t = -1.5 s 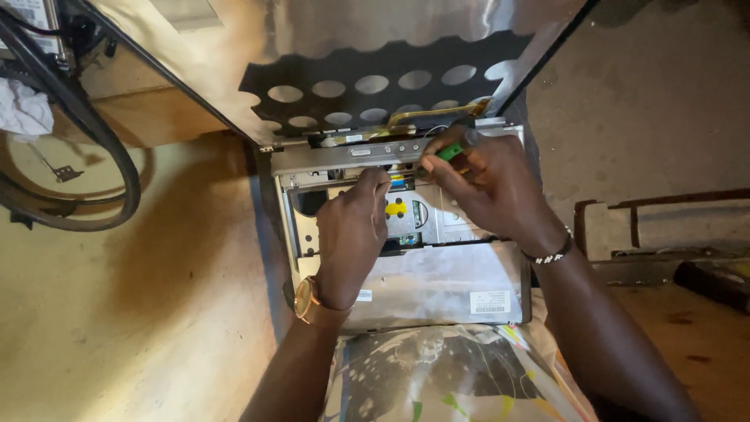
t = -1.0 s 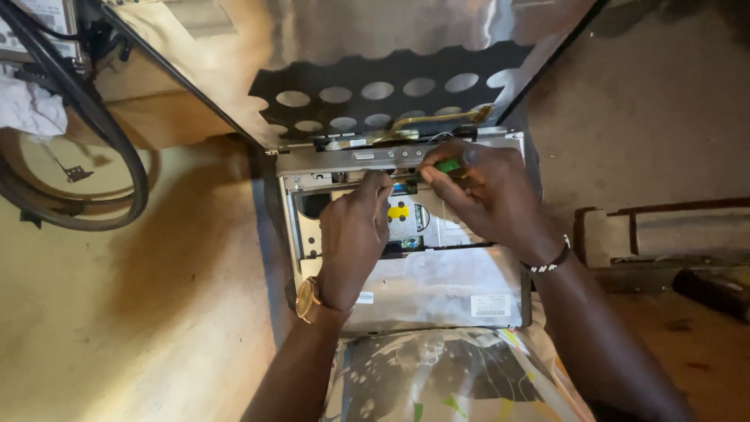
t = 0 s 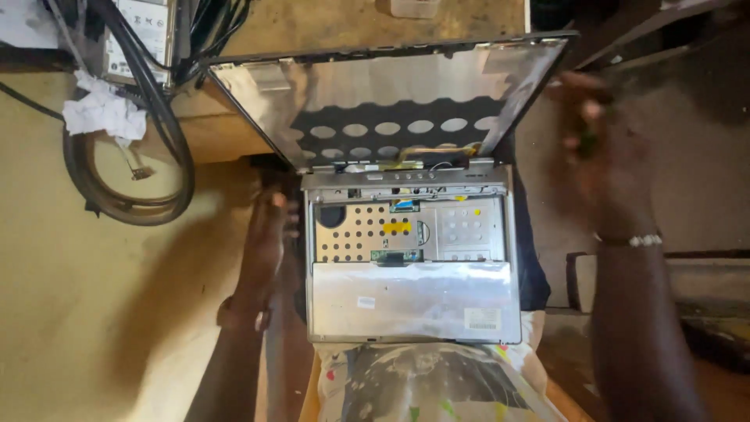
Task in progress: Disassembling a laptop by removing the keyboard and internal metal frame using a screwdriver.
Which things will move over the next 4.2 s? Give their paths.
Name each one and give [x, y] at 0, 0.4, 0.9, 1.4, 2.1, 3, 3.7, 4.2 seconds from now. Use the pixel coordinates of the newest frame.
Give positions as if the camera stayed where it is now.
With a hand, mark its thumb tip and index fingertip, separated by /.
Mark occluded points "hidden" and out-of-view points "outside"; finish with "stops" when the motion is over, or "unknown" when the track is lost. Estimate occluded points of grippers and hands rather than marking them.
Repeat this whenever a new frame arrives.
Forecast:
green and black screwdriver: [587, 131] [567, 150] [538, 260] [516, 229] [588, 237] outside outside outside
silver laptop: [407, 211] [411, 236] [407, 257] [413, 252] [425, 265] [409, 16] outside outside
left hand: [273, 198]/[281, 190] [302, 202]/[286, 168] [324, 269]/[315, 225] [326, 244]/[298, 229] [311, 259]/[290, 245] [277, 50]/[247, 92] outside outside
right hand: [602, 112]/[586, 102] [522, 150]/[556, 169] [522, 284]/[504, 272] [486, 240]/[493, 230] [547, 260]/[540, 218] outside outside outside

